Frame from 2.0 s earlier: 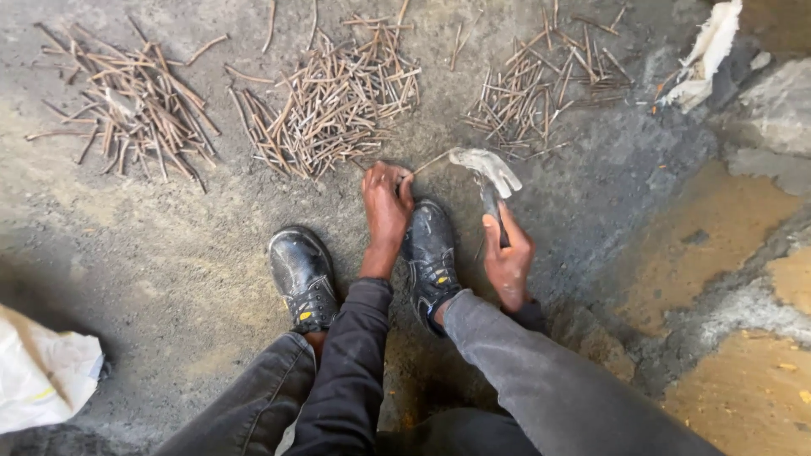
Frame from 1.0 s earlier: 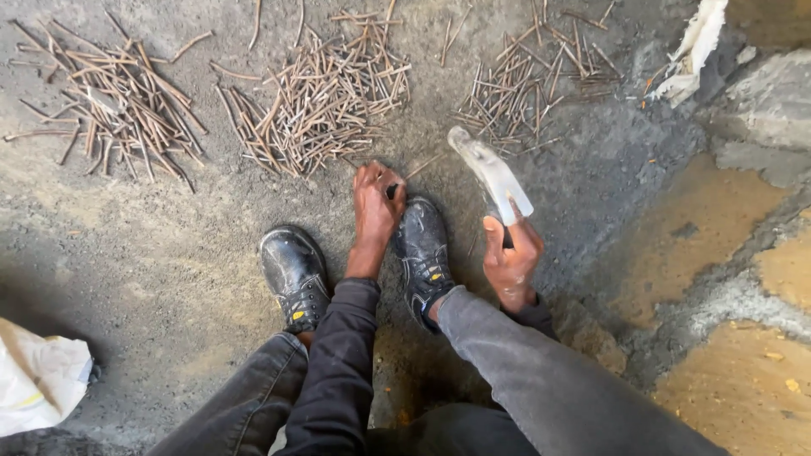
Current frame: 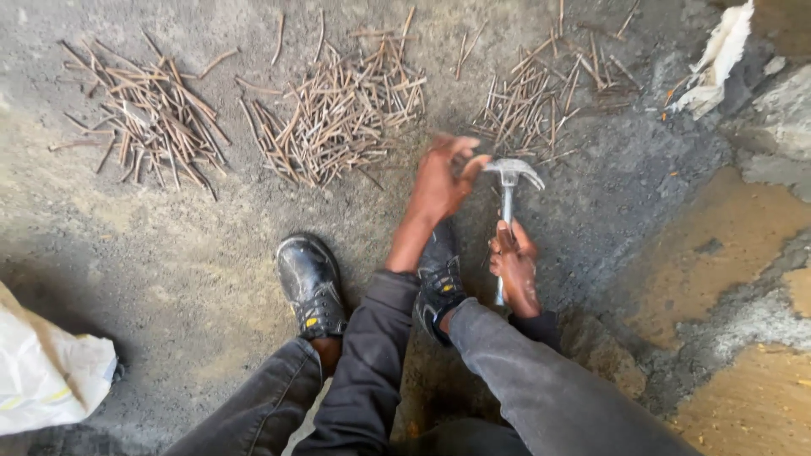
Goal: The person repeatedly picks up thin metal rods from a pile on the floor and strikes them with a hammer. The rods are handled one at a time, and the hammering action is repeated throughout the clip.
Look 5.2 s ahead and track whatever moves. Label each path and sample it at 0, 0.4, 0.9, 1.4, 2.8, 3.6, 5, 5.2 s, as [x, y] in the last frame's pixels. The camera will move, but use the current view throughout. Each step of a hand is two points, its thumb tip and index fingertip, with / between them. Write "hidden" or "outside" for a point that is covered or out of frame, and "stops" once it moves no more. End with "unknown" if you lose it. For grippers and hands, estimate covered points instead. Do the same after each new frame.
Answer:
steel claw hammer: [507, 213] [508, 211] [508, 212] [508, 211] [471, 214] [474, 215] [474, 224] [497, 221]
left hand: [488, 162]/[477, 145] [380, 94]/[368, 98] [421, 170]/[421, 177] [418, 174]/[416, 174] [424, 182]/[418, 186] [424, 186]/[417, 187] [429, 197]/[419, 195] [429, 195]/[418, 193]
right hand: [505, 223]/[505, 215] [501, 227]/[497, 214] [503, 224]/[504, 213] [501, 223]/[503, 212] [466, 234]/[473, 226] [472, 234]/[484, 218] [469, 243]/[482, 226] [491, 243]/[499, 231]

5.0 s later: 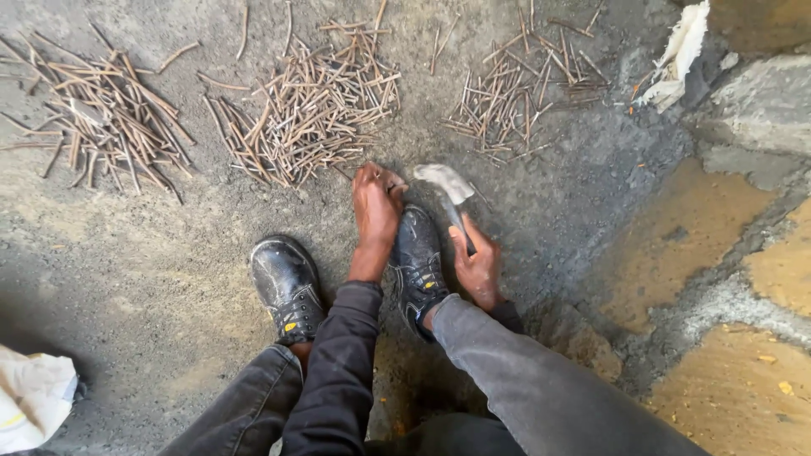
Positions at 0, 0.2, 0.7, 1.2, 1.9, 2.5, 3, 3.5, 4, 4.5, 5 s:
steel claw hammer: [454, 214] [477, 210] [480, 205] [478, 208] [459, 216] [462, 219] [460, 217] [460, 217] [463, 219] [466, 219] [463, 214]
thin rusty metal rod: hidden hidden hidden hidden hidden hidden hidden [444, 116] [452, 82] stops
left hand: [407, 189]/[398, 187] [408, 186]/[397, 185] [400, 188]/[395, 184] [401, 185]/[396, 182] [397, 182]/[390, 178] [359, 39]/[329, 8] [351, 87]/[355, 87] [443, 92]/[429, 85] [366, 57]/[361, 60] [398, 109]/[377, 118] [402, 180]/[391, 176]
right hand: [450, 233]/[462, 216] [471, 233]/[479, 220] [481, 227]/[487, 212] [473, 231]/[484, 216] [457, 237]/[459, 226] [456, 237]/[463, 217] [456, 235]/[466, 221] [457, 234]/[466, 221] [458, 237]/[464, 219] [461, 233]/[469, 218] [472, 224]/[459, 219]

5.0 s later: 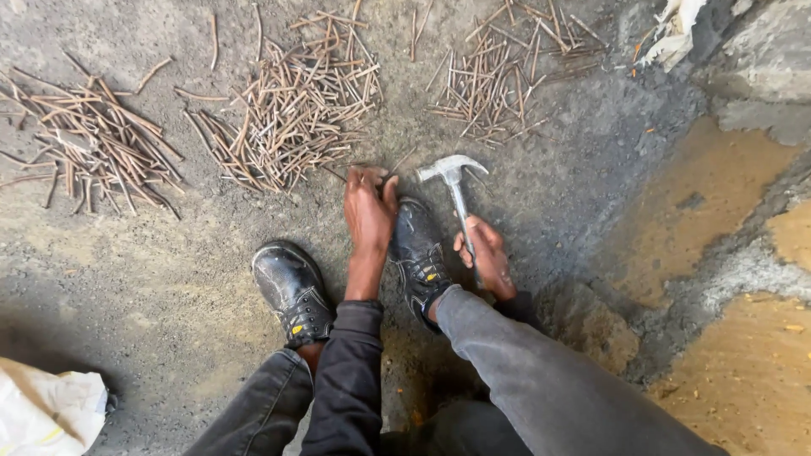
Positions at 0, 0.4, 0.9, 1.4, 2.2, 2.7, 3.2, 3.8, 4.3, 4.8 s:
steel claw hammer: [461, 209] [456, 207] [448, 202] [448, 211] [472, 197] [440, 212] [461, 197] [457, 199] [453, 200] [467, 201]
right hand: [471, 220]/[458, 214] [469, 211]/[452, 238] [454, 221]/[454, 236] [446, 224]/[452, 236] [475, 216]/[467, 232] [439, 224]/[445, 236] [464, 219]/[455, 229] [462, 221]/[453, 230] [459, 222]/[451, 232] [464, 217]/[463, 230]

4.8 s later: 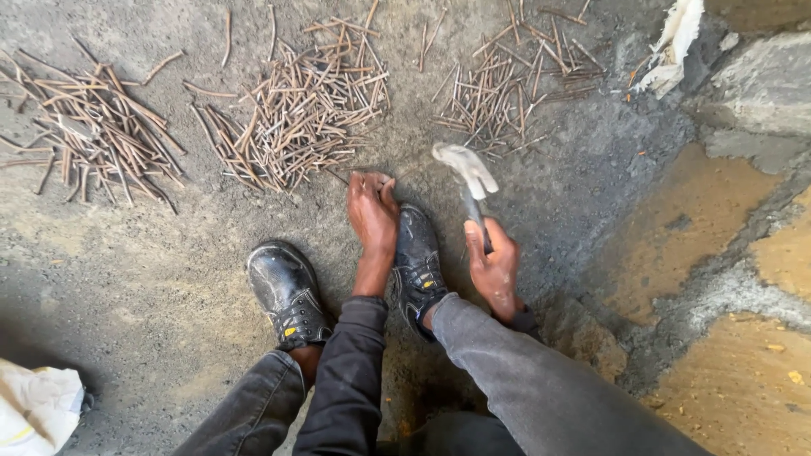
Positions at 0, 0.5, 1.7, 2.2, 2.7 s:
thin rusty metal rod: hidden hidden hidden [387, 161] [411, 169]
left hand: [395, 179]/[386, 186] [399, 182]/[389, 184] [314, 80]/[313, 88] [377, 143]/[376, 144] [398, 175]/[396, 172]

